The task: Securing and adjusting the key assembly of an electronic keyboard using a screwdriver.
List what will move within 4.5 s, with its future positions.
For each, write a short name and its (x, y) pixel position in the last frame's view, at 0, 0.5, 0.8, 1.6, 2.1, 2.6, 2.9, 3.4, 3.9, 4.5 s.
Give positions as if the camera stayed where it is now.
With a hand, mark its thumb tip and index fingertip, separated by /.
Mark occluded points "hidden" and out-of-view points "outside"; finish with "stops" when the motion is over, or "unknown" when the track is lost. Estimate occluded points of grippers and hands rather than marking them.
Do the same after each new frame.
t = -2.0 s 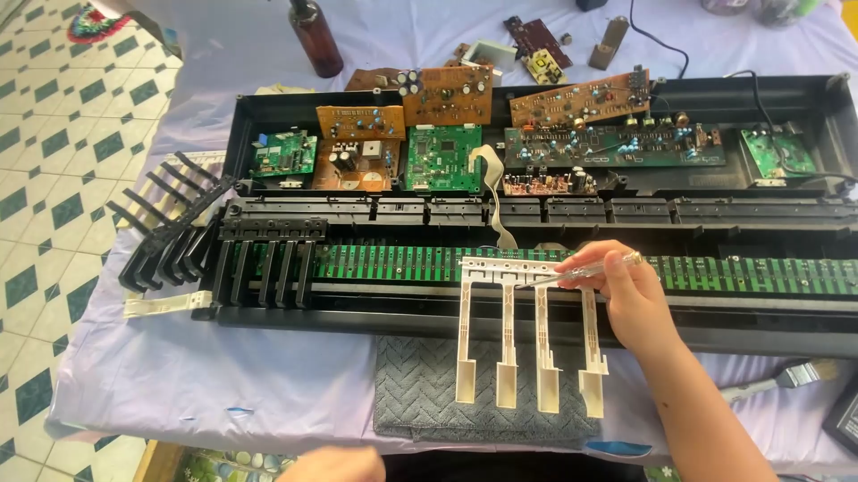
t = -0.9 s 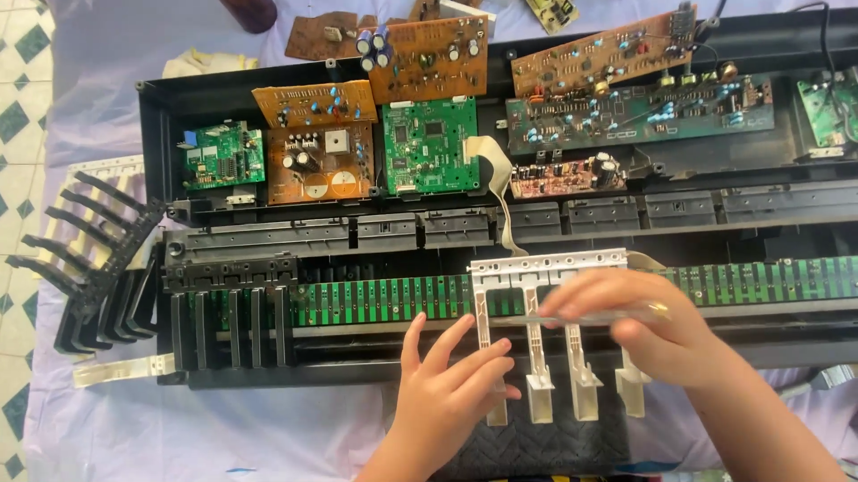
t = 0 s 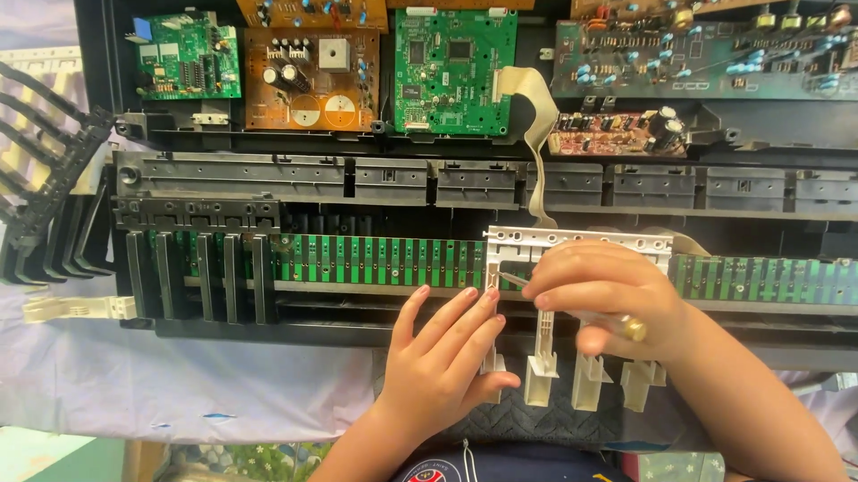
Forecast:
clear screwdriver with brass cap: (579, 307) (572, 290) (576, 298) (574, 309) (572, 313) (569, 300) (583, 302) (575, 305) (557, 328) (533, 335)
right hand: (590, 349)/(538, 303) (534, 303)/(531, 278) (533, 308)/(532, 289) (528, 315)/(525, 290) (524, 326)/(515, 289) (525, 314)/(515, 284) (534, 318)/(522, 290) (532, 314)/(519, 294) (507, 320)/(493, 296) (509, 301)/(489, 297)

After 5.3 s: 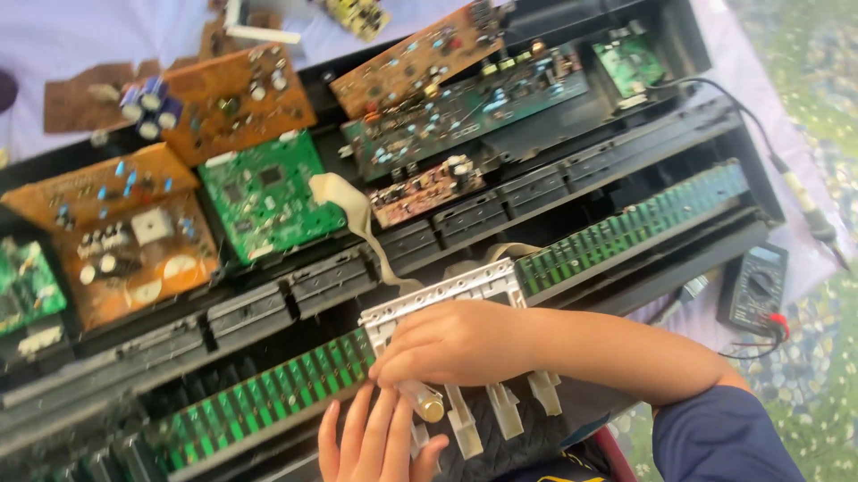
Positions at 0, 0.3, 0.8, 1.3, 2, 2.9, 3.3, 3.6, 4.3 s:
white plastic four-key assembly: (459, 361) (459, 361) (459, 361) (459, 361) (469, 343) (463, 356) (455, 354) (460, 348) (458, 348)
clear screwdriver with brass cap: (410, 390) (408, 376) (404, 372) (401, 368) (459, 286) (459, 329) (448, 348) (449, 346) (440, 346)
right hand: (405, 380)/(384, 381) (411, 368)/(384, 370) (414, 371)/(396, 382) (421, 374)/(401, 364) (430, 324)/(395, 326) (426, 347)/(407, 348) (413, 361)/(395, 354) (409, 371)/(396, 348) (414, 353)/(394, 352)

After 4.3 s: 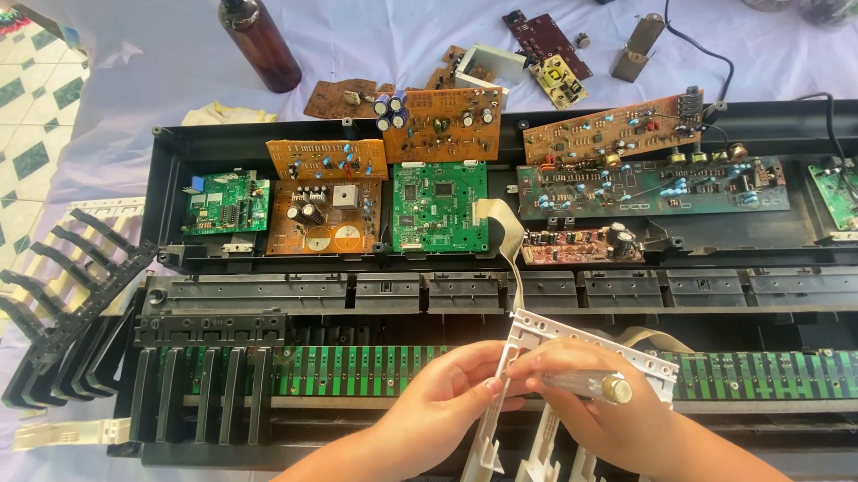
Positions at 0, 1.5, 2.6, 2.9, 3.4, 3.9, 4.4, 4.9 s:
clear screwdriver with brass cap: (568, 383) (553, 398) (577, 378) (582, 387) (584, 355) (568, 367) (579, 371) (589, 367)
left hand: (507, 379)/(527, 352) (503, 380)/(524, 343) stops
right hand: (536, 381)/(520, 367) (527, 402)/(503, 397) (527, 379)/(506, 398) (537, 385)/(530, 375) (543, 369)/(540, 361) (528, 384)/(519, 372) (527, 381)/(519, 385) (538, 377)/(510, 372)

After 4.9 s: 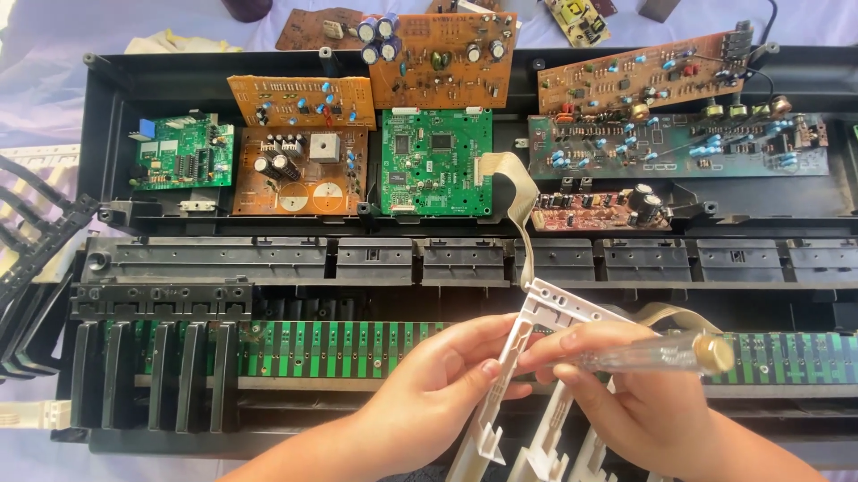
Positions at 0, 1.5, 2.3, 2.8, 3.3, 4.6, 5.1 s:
clear screwdriver with brass cap: (625, 359) (616, 368) (610, 399) (606, 406) (615, 422) stops
left hand: (506, 363)/(531, 321) (485, 376)/(523, 308) (489, 373)/(522, 311) (494, 367)/(520, 312) stops
right hand: (561, 370)/(522, 360) (594, 381)/(536, 341) (577, 411)/(535, 388) (551, 432)/(540, 382) (545, 446)/(550, 396) (566, 453)/(550, 382) (562, 442)/(538, 394)

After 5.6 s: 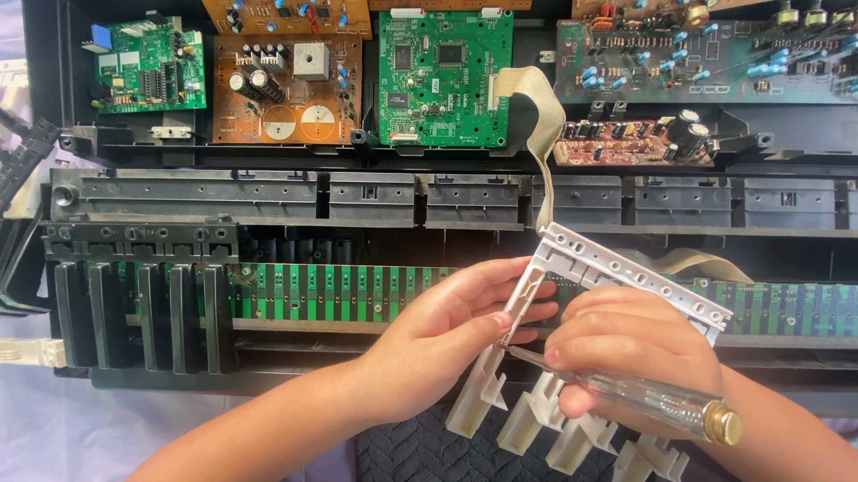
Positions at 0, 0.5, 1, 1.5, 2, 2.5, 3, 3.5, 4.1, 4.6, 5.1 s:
clear screwdriver with brass cap: (627, 391) (601, 398) (619, 386) (603, 395) (603, 386) (614, 374) (614, 382) (617, 392) (640, 395) (642, 383) (643, 383)
right hand: (572, 411)/(555, 360) (527, 394)/(521, 356) (540, 387)/(539, 358) (528, 385)/(529, 356) (536, 380)/(534, 356) (548, 371)/(540, 349) (542, 376)/(540, 350) (539, 379)/(535, 352) (560, 377)/(554, 351) (564, 368)/(556, 347) (561, 368)/(556, 344)

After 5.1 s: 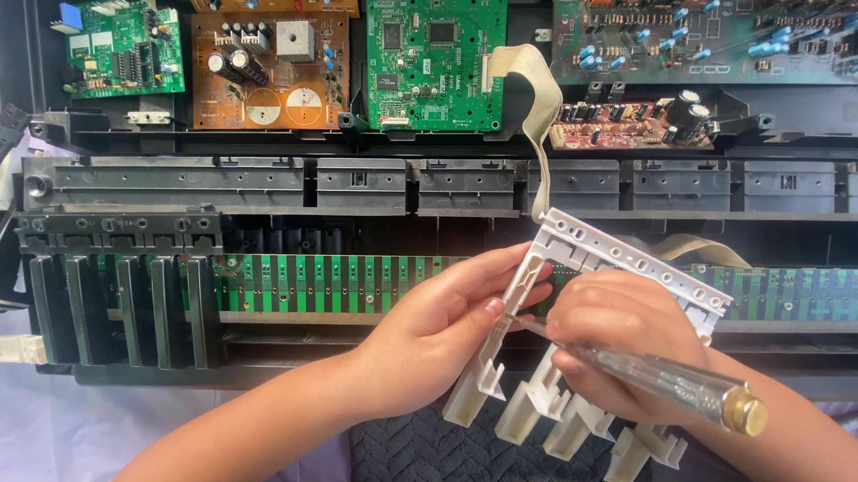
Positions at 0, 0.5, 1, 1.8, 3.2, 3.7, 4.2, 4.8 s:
white plastic four-key assembly: (585, 328) (583, 328) (583, 330) (581, 329) (581, 330) (592, 341) stops
clear screwdriver with brass cap: (643, 374) (651, 381) (650, 371) (650, 387) (651, 399) (618, 372) (618, 396) (624, 420)
left hand: (504, 302)/(533, 249) (499, 303)/(534, 251) (500, 304)/(531, 251) (495, 306)/(532, 252) (504, 313)/(529, 252) stops
right hand: (559, 359)/(553, 334) (564, 363)/(554, 339) (565, 362)/(559, 340) (560, 375)/(551, 351) (561, 384)/(554, 360) (547, 377)/(545, 356) (572, 414)/(542, 359) (568, 428)/(535, 363)

